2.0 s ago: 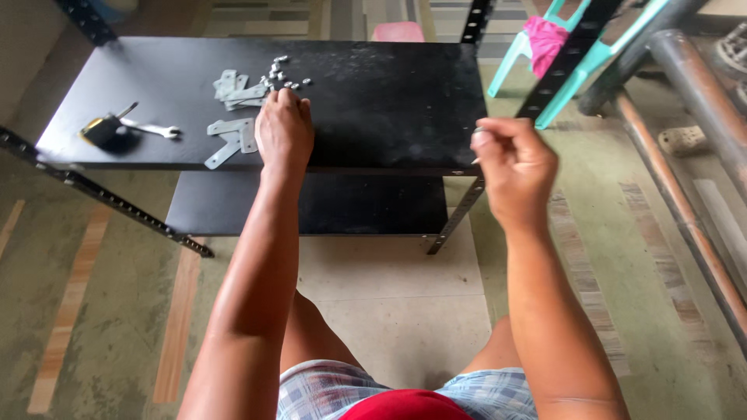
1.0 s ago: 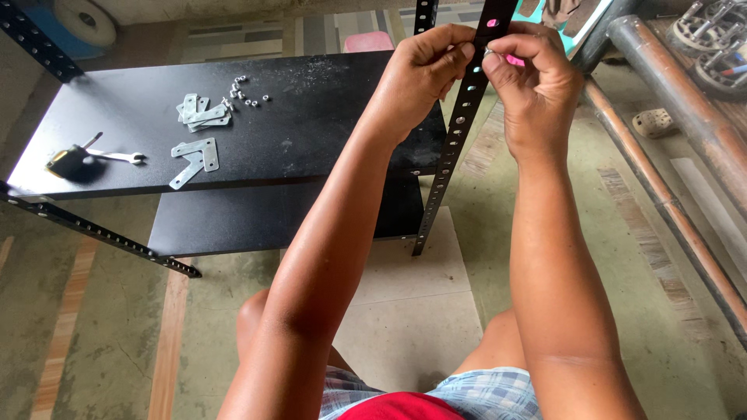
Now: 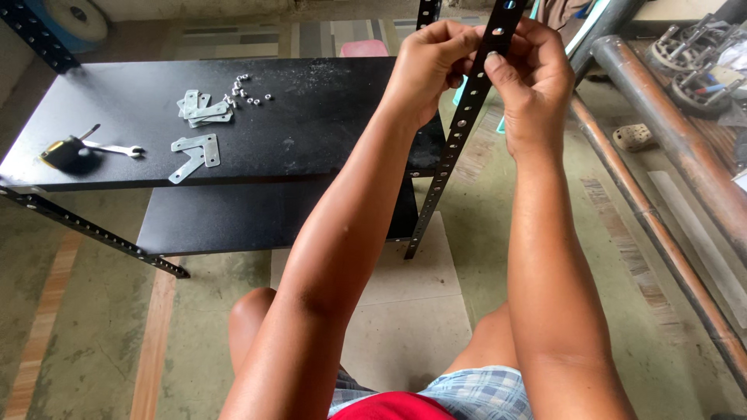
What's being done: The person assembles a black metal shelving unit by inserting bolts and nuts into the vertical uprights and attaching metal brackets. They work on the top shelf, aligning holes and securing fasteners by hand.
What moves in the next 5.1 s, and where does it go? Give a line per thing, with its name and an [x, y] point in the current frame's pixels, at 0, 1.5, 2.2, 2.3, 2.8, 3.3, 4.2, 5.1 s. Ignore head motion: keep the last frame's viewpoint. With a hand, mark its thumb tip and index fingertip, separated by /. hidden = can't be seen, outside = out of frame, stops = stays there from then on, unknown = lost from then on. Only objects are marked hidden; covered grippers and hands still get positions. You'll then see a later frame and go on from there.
left hand: [476, 30]/[473, 44] [472, 35]/[483, 48] [473, 32]/[487, 45] [472, 35]/[487, 49] [473, 37]/[484, 57] [486, 41]/[487, 60] [496, 53]/[495, 64] [494, 53]/[506, 56]
right hand: [491, 58]/[511, 24] [487, 53]/[508, 23] [494, 56]/[521, 24] [493, 56]/[523, 23] [490, 61]/[518, 32] [498, 68]/[525, 42] [498, 73]/[528, 51] [500, 71]/[525, 54]

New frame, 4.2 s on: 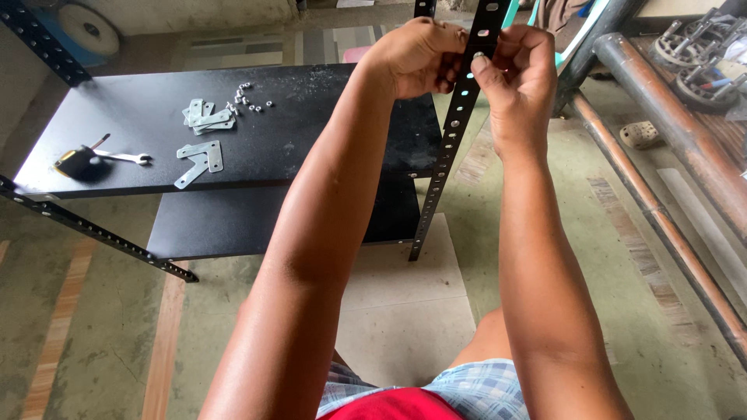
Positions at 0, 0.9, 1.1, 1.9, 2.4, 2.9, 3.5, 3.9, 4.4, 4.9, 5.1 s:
left hand: [474, 37]/[474, 49] [471, 37]/[484, 39] [470, 34]/[478, 43] [432, 163]/[428, 155] [438, 146]/[427, 143] [438, 127]/[423, 139] [422, 133]/[423, 119] [441, 131]/[448, 108] [442, 131]/[451, 112] [443, 131]/[450, 117] [443, 131]/[450, 118]
right hand: [475, 57]/[504, 32] [476, 54]/[501, 35] [477, 54]/[500, 36] [468, 48]/[487, 30] [464, 49]/[481, 33] [455, 58]/[473, 40] [482, 128]/[491, 128] [474, 112]/[491, 92] [475, 102]/[490, 98] [472, 114]/[489, 95] [474, 105]/[490, 94]

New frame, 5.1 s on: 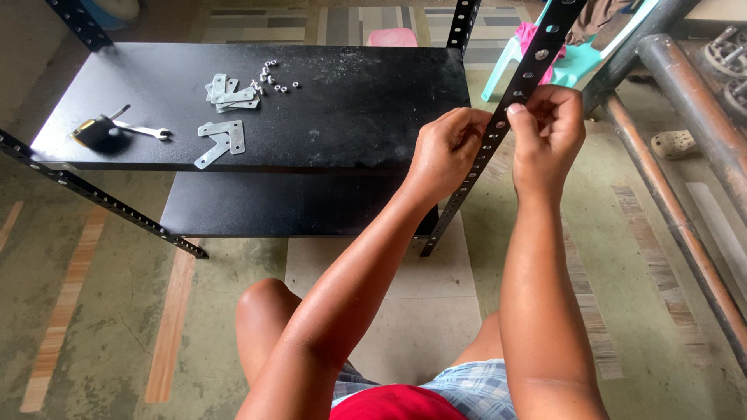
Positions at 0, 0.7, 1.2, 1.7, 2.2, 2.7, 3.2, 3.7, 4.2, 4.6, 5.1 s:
left hand: [479, 131]/[488, 118] [474, 145]/[486, 126] [262, 252]/[263, 238] [9, 403]/[6, 386] outside outside outside outside outside outside outside
right hand: [515, 108]/[534, 100] [538, 94]/[544, 101] [248, 231]/[256, 231] [17, 401]/[23, 389] outside outside outside outside outside outside outside

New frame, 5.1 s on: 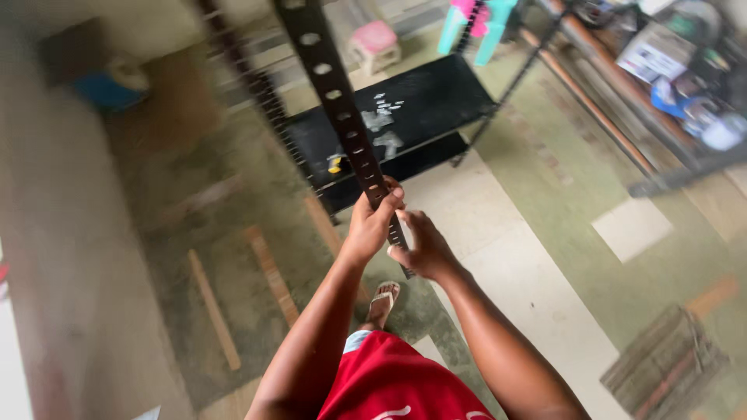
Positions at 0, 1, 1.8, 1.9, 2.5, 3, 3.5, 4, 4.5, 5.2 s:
black slotted metal upright: [345, 121] [627, 82] [561, 24] [549, 11] [358, 12] [292, 19] [307, 47] [334, 21] outside [333, 76]
left hand: [396, 192]/[397, 190] [538, 182]/[531, 164] [540, 112]/[525, 95] [534, 97]/[518, 81] [433, 67]/[424, 69] [406, 57]/[400, 69] [394, 29]/[388, 46] outside/[423, 9] [388, 16]/[392, 24] outside
right hand: [394, 244]/[400, 206] [538, 158]/[555, 136] [564, 69]/[568, 42] [556, 51]/[560, 24] outside outside outside outside outside [274, 106]/[268, 118]

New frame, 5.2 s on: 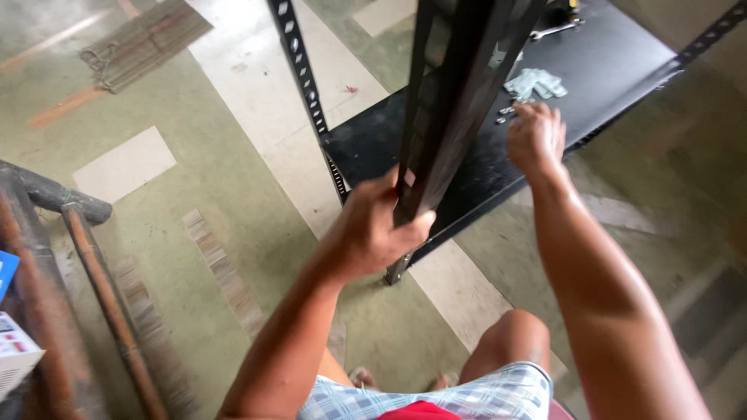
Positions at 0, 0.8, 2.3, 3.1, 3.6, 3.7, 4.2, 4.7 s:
black slotted metal upright: [458, 76] [444, 141] [417, 218] [417, 215] [417, 214] [415, 215] [418, 216] [426, 220]
left hand: [424, 210]/[417, 192] [445, 209]/[438, 189] [432, 189]/[404, 204] [431, 186]/[407, 197] [432, 187]/[408, 195] [430, 187]/[409, 193] [432, 185]/[404, 198] [434, 193]/[407, 200]
right hand: [513, 121]/[512, 105] [529, 112]/[515, 112] [423, 267]/[412, 255] [422, 263]/[412, 249] [425, 261]/[415, 242] [426, 261]/[415, 241] [430, 248]/[429, 236] [440, 235]/[436, 228]

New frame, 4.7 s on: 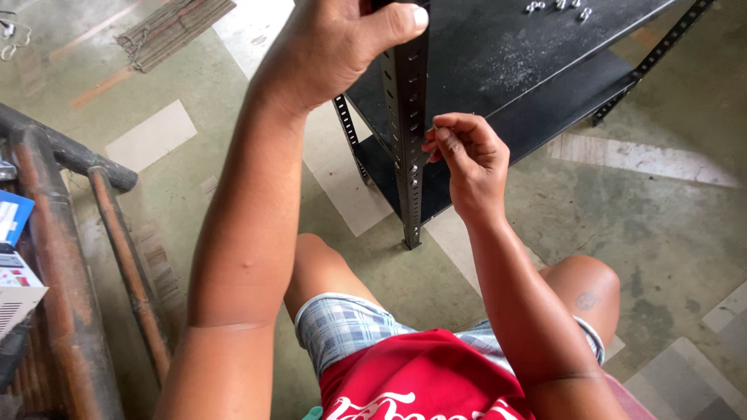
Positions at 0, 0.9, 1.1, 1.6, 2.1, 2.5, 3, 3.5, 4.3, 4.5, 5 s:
black slotted metal upright: [407, 64] [400, 63] [400, 63] [403, 81] [406, 82] [406, 81] [409, 82] [408, 30] [434, 26] [431, 17] outside
small silver bolt: [434, 128] [430, 125] [428, 129] [423, 126] [428, 122] [421, 123] [419, 123] hidden hidden hidden hidden
left hand: [413, 16]/[379, 34] [414, 11]/[371, 40] [411, 6]/[379, 41] [424, 44]/[399, 51] [426, 40]/[403, 42] [427, 38]/[406, 30] [431, 37]/[410, 27] [430, 49]/[412, 27] [411, 140]/[411, 98] [422, 129]/[415, 93] [418, 123]/[418, 82]
right hand: [441, 131]/[436, 122] [435, 130]/[435, 123] [436, 133]/[435, 124] [429, 131]/[427, 121] [437, 124]/[436, 116] [433, 123]/[432, 116] [427, 125]/[430, 116] [426, 122]/[428, 106] [439, 118]/[438, 103] [437, 120]/[436, 107] [445, 119]/[442, 105]

